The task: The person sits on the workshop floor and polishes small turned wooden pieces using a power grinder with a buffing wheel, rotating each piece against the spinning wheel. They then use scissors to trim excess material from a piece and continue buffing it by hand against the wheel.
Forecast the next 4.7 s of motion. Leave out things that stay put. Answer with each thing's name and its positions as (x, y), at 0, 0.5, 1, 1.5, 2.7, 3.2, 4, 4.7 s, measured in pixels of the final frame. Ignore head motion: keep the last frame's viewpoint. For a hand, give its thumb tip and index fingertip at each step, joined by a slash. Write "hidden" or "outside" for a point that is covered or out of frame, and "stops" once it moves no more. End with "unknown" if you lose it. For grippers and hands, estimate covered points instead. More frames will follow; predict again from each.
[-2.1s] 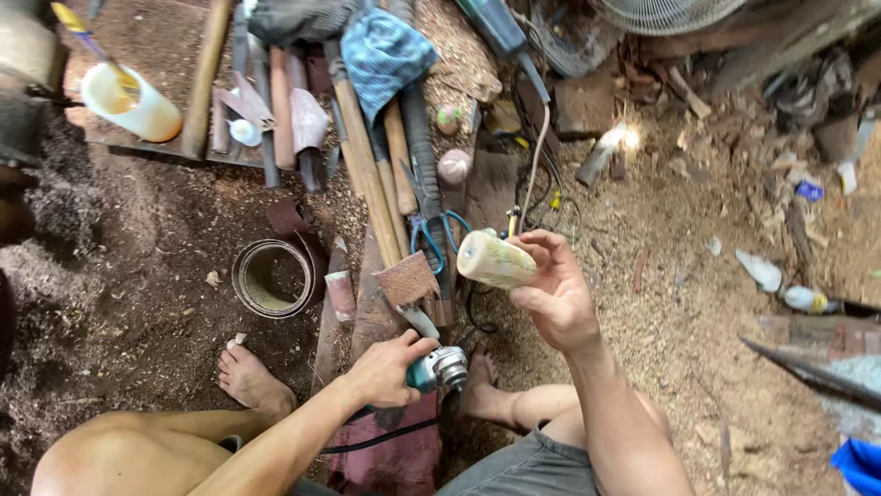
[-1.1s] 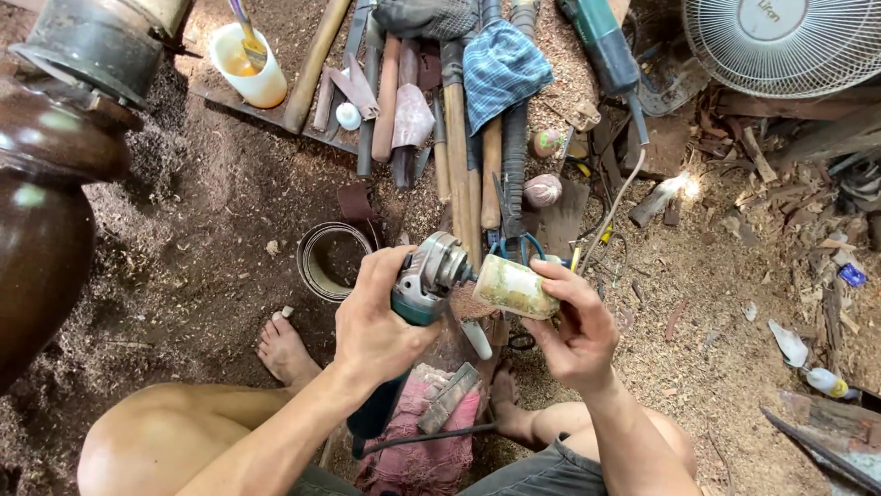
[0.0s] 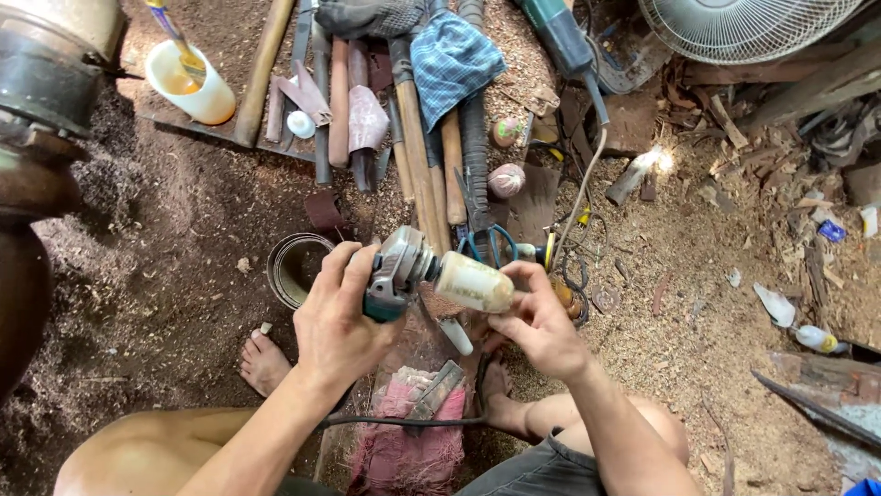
teal angle grinder: (377, 303) (393, 306) (393, 306) (392, 305) (394, 328) (395, 327) (486, 262) (517, 271)
white cylindrical buffing wheel: (475, 282) (479, 288) (478, 290) (478, 288) (479, 322) (480, 321) (417, 141) (456, 159)
left hand: (391, 305)/(373, 244) (403, 305)/(390, 252) (402, 309)/(390, 254) (399, 309)/(384, 249) (409, 340)/(393, 272) (409, 343)/(393, 275) (494, 370)/(485, 313) (512, 380)/(492, 333)
right hand: (496, 314)/(495, 277) (493, 324)/(511, 263) (533, 294)/(499, 285) (527, 295)/(511, 271) (517, 316)/(488, 286) (475, 349)/(478, 300) (560, 261)/(511, 214) (599, 261)/(493, 247)

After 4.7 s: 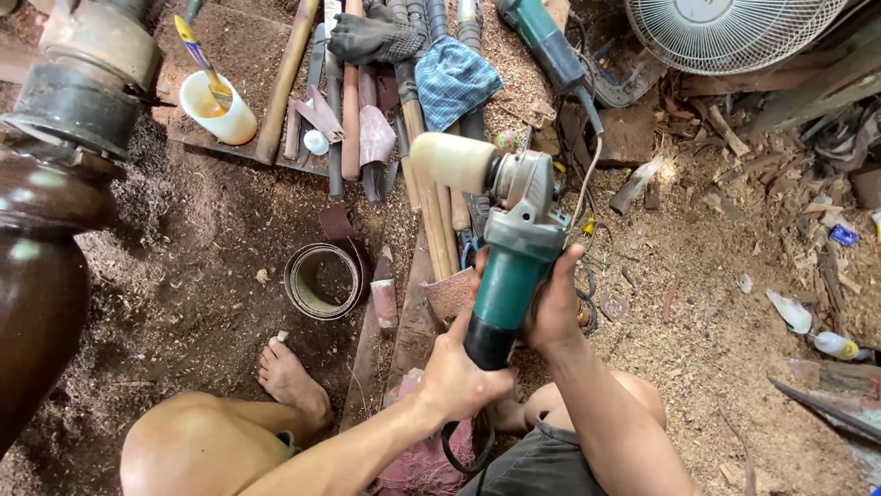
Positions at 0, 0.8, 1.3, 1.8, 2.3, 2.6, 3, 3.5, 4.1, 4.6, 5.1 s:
teal angle grinder: (512, 265) (580, 301) (587, 303) (567, 293) (561, 313) (526, 323) (498, 344) (497, 350) stops
white cylindrical buffing wheel: (453, 163) (544, 199) (546, 203) (524, 194) (511, 206) (471, 223) (442, 248) (440, 255) (438, 256) (438, 256) (430, 258)
small rolled sandpaper tube: (384, 303) (384, 303) (384, 303) (384, 303) (350, 266) (353, 273) (399, 276) (400, 287) (403, 289) (403, 289) (443, 309)
flat reddish sandpaper piece: (452, 295) (452, 295) (457, 297) (446, 362) stops
left hand: (511, 368)/(492, 326) (466, 398)/(447, 370) (466, 310)/(441, 290) (389, 294)/(381, 302) (366, 269)/(331, 258) (343, 266)/(343, 262) (403, 291)/(372, 273) (407, 304)/(381, 283) (414, 307)/(383, 286) (414, 308)/(378, 285) (455, 329)/(426, 299)
right hand: (585, 250)/(489, 242) (590, 294)/(566, 263) (595, 291)/(571, 259) (577, 281)/(550, 260) (584, 308)/(534, 257) (546, 329)/(501, 293) (512, 347)/(477, 279) (510, 356)/(476, 286) (506, 360)/(476, 289) (507, 360)/(476, 293) (503, 362)/(468, 331)

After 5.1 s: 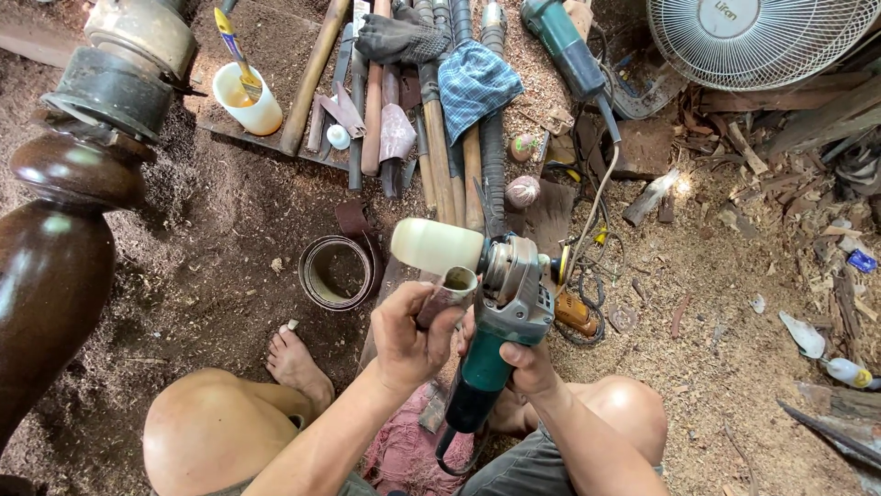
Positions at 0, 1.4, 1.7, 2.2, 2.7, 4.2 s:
white cylindrical buffing wheel: (438, 247) (444, 247) (441, 248) (443, 250) (445, 254) (456, 251)
small rolled sandpaper tube: (447, 295) (447, 295) (439, 290) (434, 290) (400, 277) (389, 282)
left hand: (458, 314)/(431, 282) (447, 303)/(440, 279) (438, 300)/(434, 299) (439, 303)/(430, 292) (399, 292)/(402, 288) (385, 291)/(395, 297)
right hand: (503, 350)/(471, 321) (510, 346)/(480, 287) (506, 348)/(479, 288) (507, 349)/(480, 284) (509, 351)/(482, 286) (521, 343)/(482, 305)

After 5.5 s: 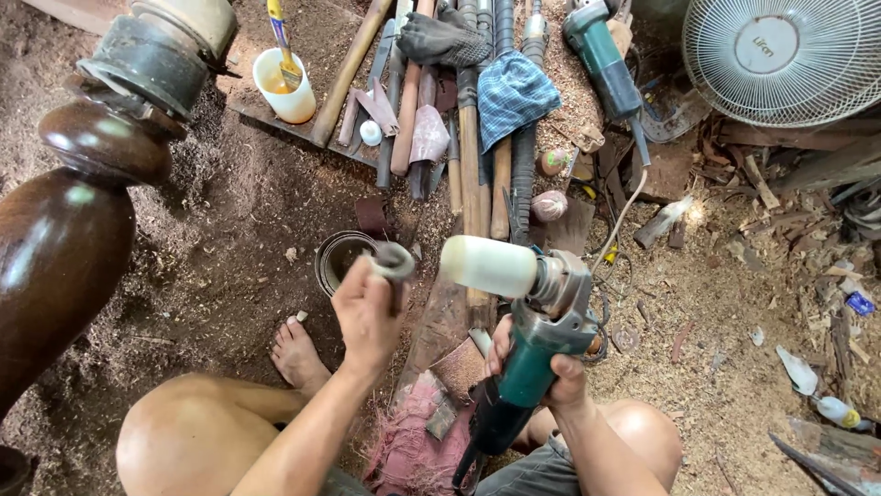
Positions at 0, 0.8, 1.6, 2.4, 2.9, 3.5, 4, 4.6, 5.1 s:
white cylindrical buffing wheel: (489, 266) (485, 267) (485, 269) (485, 268) (501, 279) (494, 274) (492, 276) stops
small rolled sandpaper tube: (391, 271) (444, 294) (428, 281) (443, 282) (438, 290) (443, 297) (450, 306) (437, 301) (438, 300)
left hand: (384, 267)/(402, 273) (444, 301)/(433, 311) (412, 281)/(446, 281) (425, 277)/(446, 310) (420, 290)/(444, 313) (435, 298)/(459, 296) (443, 315)/(462, 303) (427, 305)/(452, 300) (430, 303)/(449, 300)
right hand: (557, 361)/(505, 312) (552, 361)/(503, 312) (551, 360)/(502, 305) (553, 351)/(497, 301) (589, 338)/(498, 315) (582, 340)/(498, 312) stops

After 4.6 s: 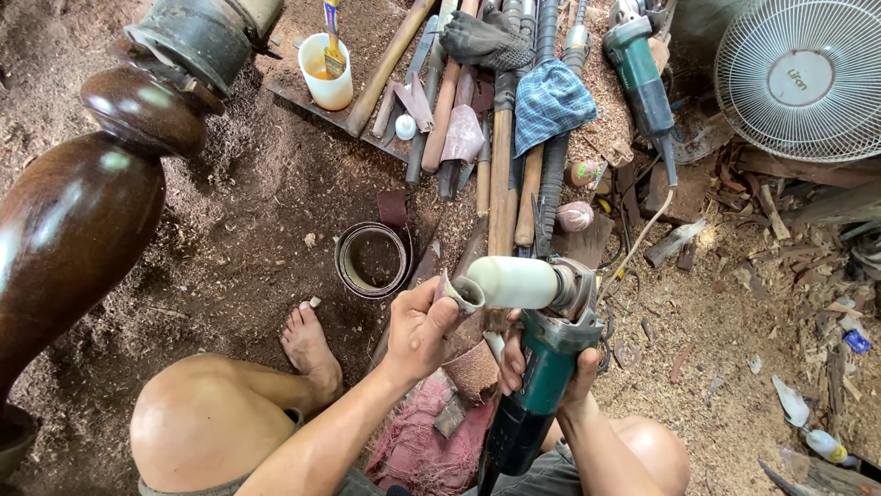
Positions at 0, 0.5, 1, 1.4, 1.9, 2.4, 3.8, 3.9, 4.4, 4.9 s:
small rolled sandpaper tube: (460, 299) (460, 299) (452, 296) (451, 292) (465, 319) (459, 317) (445, 306) (455, 312) (410, 273) (466, 319)
left hand: (452, 302)/(472, 300) (455, 301)/(468, 300) (441, 300)/(467, 295) (437, 292)/(467, 286) (463, 340)/(449, 332) (466, 334)/(457, 318) (440, 321)/(455, 313) (449, 324)/(466, 318) (390, 272)/(425, 282) (465, 338)/(464, 326)

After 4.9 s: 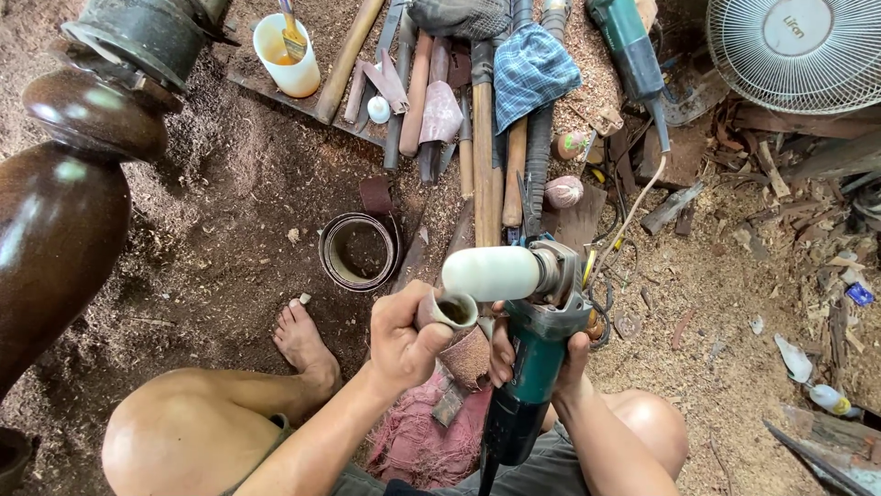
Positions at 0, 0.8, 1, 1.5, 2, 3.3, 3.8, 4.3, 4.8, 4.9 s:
teal angle grinder: (535, 357) (560, 327) (557, 330) (541, 347) (543, 345) (535, 348) stops
white cylindrical buffing wheel: (490, 273) (514, 210) (501, 218) (479, 251) (479, 248) (466, 252) (465, 253) (465, 255) stops
small rolled sandpaper tube: (447, 313) (363, 250) (375, 267) (401, 271) (406, 270) (425, 287) (409, 279) (396, 277) (389, 269) (388, 270)
left hand: (445, 334)/(447, 318) (368, 250)/(380, 247) (400, 265)/(394, 258) (430, 266)/(421, 259) (430, 273)/(423, 284) (452, 289)/(419, 280) (436, 281)/(407, 269) (421, 271)/(406, 263) (413, 271)/(413, 272) (410, 272)/(415, 277)
right hand: (586, 339)/(498, 311) (634, 296)/(538, 255) (627, 299)/(530, 260) (612, 312)/(497, 285) (606, 311)/(504, 291) (605, 314)/(496, 293) (603, 315)/(496, 293) (604, 316)/(496, 292) (610, 319)/(496, 302) (607, 316)/(496, 303)

